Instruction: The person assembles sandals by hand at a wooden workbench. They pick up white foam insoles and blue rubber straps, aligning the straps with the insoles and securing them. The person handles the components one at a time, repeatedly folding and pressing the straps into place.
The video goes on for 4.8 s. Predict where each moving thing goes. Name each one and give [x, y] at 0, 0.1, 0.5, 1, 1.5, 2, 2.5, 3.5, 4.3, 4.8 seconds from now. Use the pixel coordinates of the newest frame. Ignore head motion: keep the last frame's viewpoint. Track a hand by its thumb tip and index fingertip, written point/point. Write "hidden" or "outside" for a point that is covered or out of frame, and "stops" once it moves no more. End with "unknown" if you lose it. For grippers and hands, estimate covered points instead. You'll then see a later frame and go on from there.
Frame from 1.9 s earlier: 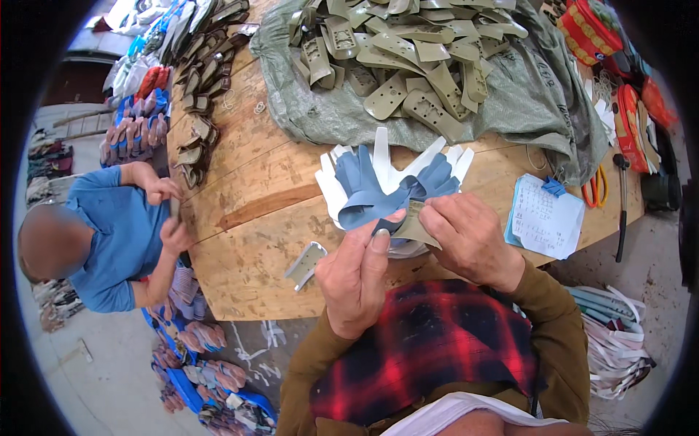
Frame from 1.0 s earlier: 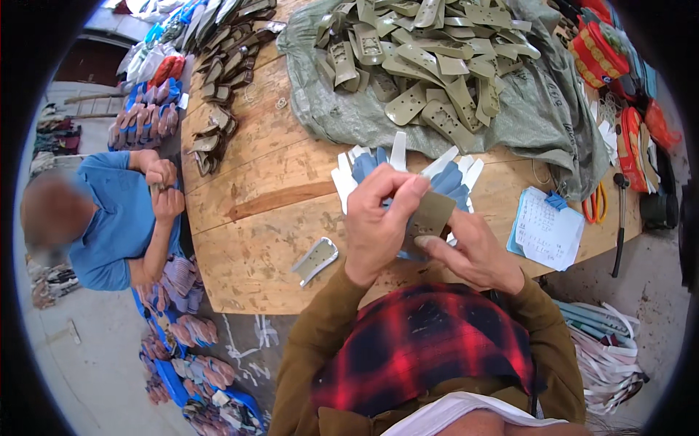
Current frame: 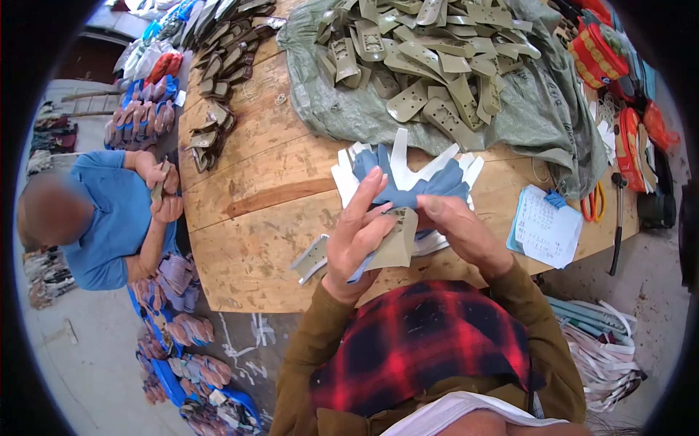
olive perforated insole piece: [394, 240] [390, 244] [382, 232] [392, 219] [395, 213] [386, 231] [349, 232] [265, 218] [251, 215] [251, 215]
blue V-shaped strap: [402, 199] [397, 198] [392, 198] [395, 206] [395, 204] [397, 235] [356, 240] [269, 220] [253, 217] [253, 217]
blue V-shaped strap: hidden hidden hidden hidden hidden hidden hidden [379, 238] [408, 226] [367, 164]
left hand: [400, 233]/[393, 216] [400, 237]/[391, 226] [386, 228]/[383, 227] [386, 216]/[386, 217] [392, 220]/[387, 210] [399, 231]/[402, 214] [351, 203]/[377, 211] [265, 196]/[286, 194] [380, 204]/[410, 200] [346, 169]/[363, 149]
right hand: [421, 202]/[395, 209] [413, 196]/[394, 203] [415, 204]/[402, 195] [422, 204]/[407, 199] [456, 187]/[428, 187] [402, 199]/[399, 205] [395, 195]/[381, 198] [382, 244]/[384, 235] [418, 236]/[394, 201] [435, 119]/[454, 100]

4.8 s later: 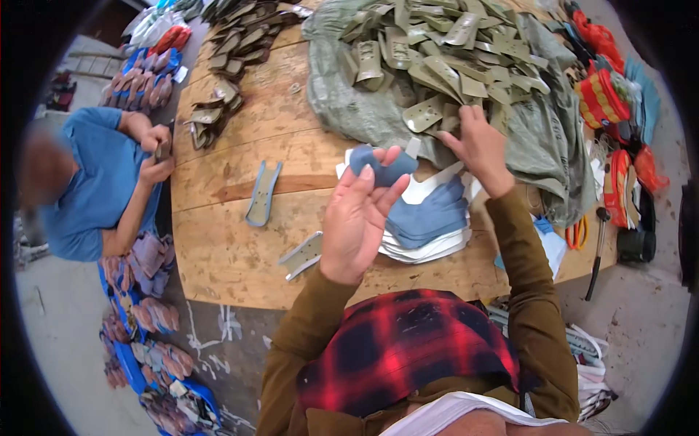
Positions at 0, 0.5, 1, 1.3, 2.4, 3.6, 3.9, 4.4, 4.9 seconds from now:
olive perforated insole piece: [451, 122] [500, 188] [480, 186] [444, 193] [439, 228] [450, 208] [422, 229] [433, 215] [387, 222]
blue V-shaped strap: [382, 166] [402, 185] [414, 204] [400, 200] [396, 187] [421, 196] [404, 226] [413, 211] [405, 189]
left hand: [361, 167]/[379, 150] [381, 173]/[402, 158] [395, 190]/[418, 173] [390, 194]/[412, 176] [400, 186]/[405, 194] [420, 210]/[425, 202] [449, 194]/[445, 152] [394, 160]/[411, 171] [407, 217]/[399, 182]
right hand: [443, 133]/[463, 118] [516, 202]/[520, 189] [469, 205]/[472, 172] [438, 213]/[434, 180] [439, 235]/[446, 215] [440, 235]/[442, 210] [422, 244]/[420, 221] [429, 242]/[421, 199] [439, 219]/[445, 164]

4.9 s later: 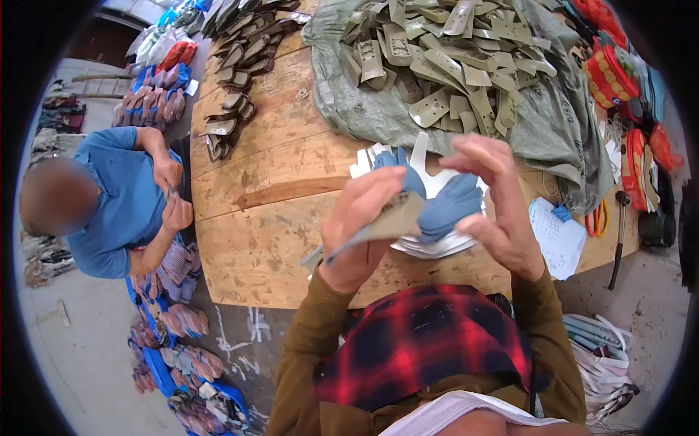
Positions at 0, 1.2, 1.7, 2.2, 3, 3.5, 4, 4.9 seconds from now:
olive perforated insole piece: [391, 221] [415, 210] [405, 224] [284, 202] [267, 202] stops
blue V-shaped strap: [406, 187] [425, 196] [416, 226] [292, 202] [273, 203] stops
blue V-shaped strap: hidden hidden hidden [432, 215] [426, 222] [421, 228] [423, 225] [421, 237]
left hand: [415, 214]/[401, 181] [394, 217]/[397, 204] [412, 229]/[412, 208] [281, 197]/[273, 191] [421, 241]/[419, 230] [410, 246]/[418, 234] [411, 243]/[416, 236] [413, 256]/[411, 246]
right hand: [444, 215]/[447, 160] [445, 204]/[432, 199] [422, 210]/[411, 212] [435, 221]/[435, 212] [437, 217]/[433, 218] [432, 228]/[433, 227] [436, 231]/[436, 219] [432, 239]/[429, 238]

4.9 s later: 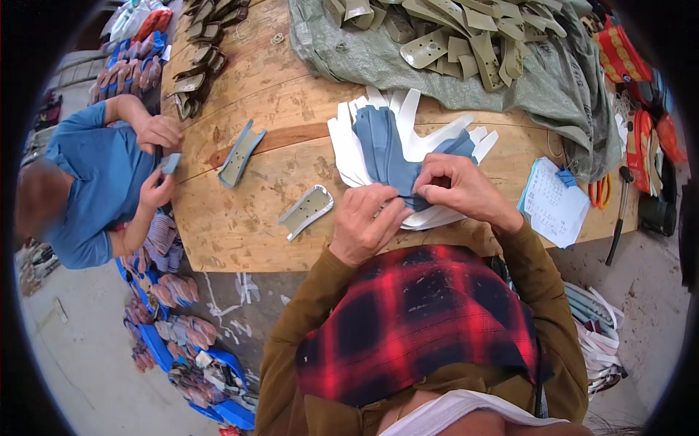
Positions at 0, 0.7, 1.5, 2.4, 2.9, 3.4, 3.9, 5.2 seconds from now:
blue V-shaped strap: [413, 191] [474, 75] [425, 124] [435, 128] [440, 139] [388, 126] [273, 121] [404, 123]
blue V-shaped strap: hidden hidden hidden hidden [450, 147] [438, 138] [535, 85] hidden
left hand: [403, 212]/[401, 201] [405, 215]/[406, 203] [410, 108]/[437, 113] [427, 138]/[431, 134] [432, 144]/[437, 142] [392, 143]/[400, 137] [237, 128]/[259, 104] [358, 109]/[392, 84]
right hand: [426, 193]/[422, 192] [501, 77]/[489, 79] [488, 161]/[477, 141] [455, 145]/[456, 130] [460, 145]/[457, 136] [454, 137]/[448, 132] [541, 98]/[534, 87] [536, 48]/[535, 36]

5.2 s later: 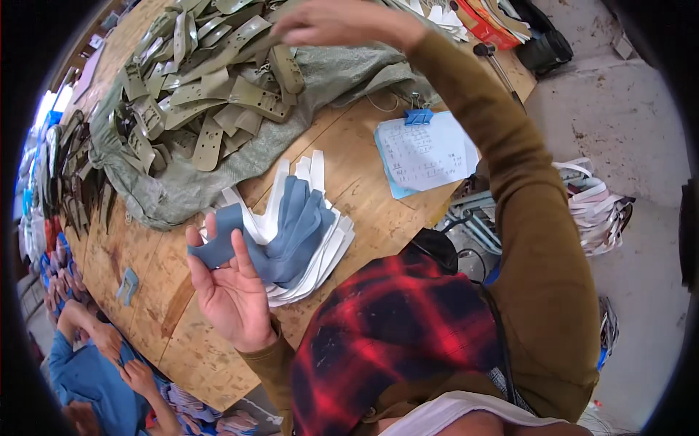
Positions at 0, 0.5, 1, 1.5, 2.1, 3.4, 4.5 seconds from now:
blue V-shaped strap: [222, 242] [239, 243] [246, 239] [247, 242] [247, 243] [238, 262] [240, 257]
olive perforated insole piece: [258, 46] [291, 69] [294, 60] [259, 196] [269, 204] [267, 257] [257, 244]
left hand: [187, 264]/[188, 227] [216, 250]/[223, 214] [218, 253]/[226, 217] [226, 245]/[237, 211] [231, 242]/[243, 207] [235, 272]/[234, 257] [240, 262]/[243, 248]
right hand: [285, 45]/[281, 30] [304, 79]/[304, 61] [301, 75]/[310, 64] [270, 222]/[246, 200] [276, 226]/[251, 202] [295, 246]/[269, 240] [273, 267]/[244, 251]

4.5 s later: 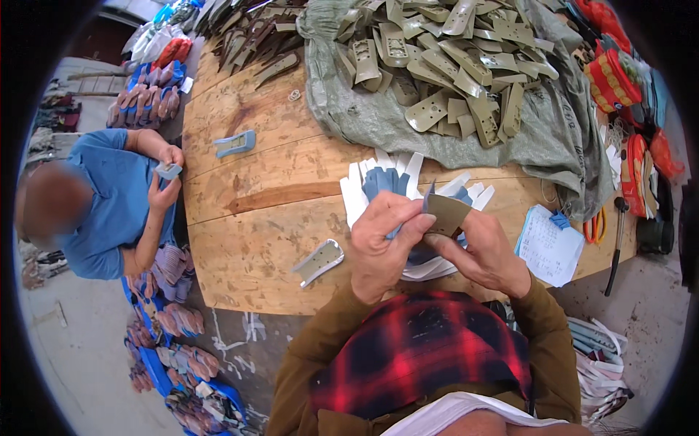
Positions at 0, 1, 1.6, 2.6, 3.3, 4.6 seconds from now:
blue V-shaped strap: [421, 213] [385, 213] [401, 203] [399, 208] [348, 220] hidden
olive perforated insole piece: [444, 216] [377, 245] [377, 246] [394, 218] [360, 221] hidden
left hand: [423, 216]/[428, 209] [377, 244]/[363, 231] [377, 248]/[362, 238] [378, 224]/[379, 213] [358, 223]/[353, 221] [390, 177]/[413, 167]
right hand: [436, 240]/[429, 212] [415, 202]/[388, 221] [404, 216]/[393, 205] [435, 205]/[410, 198] [440, 163]/[431, 171] [502, 108]/[517, 114]

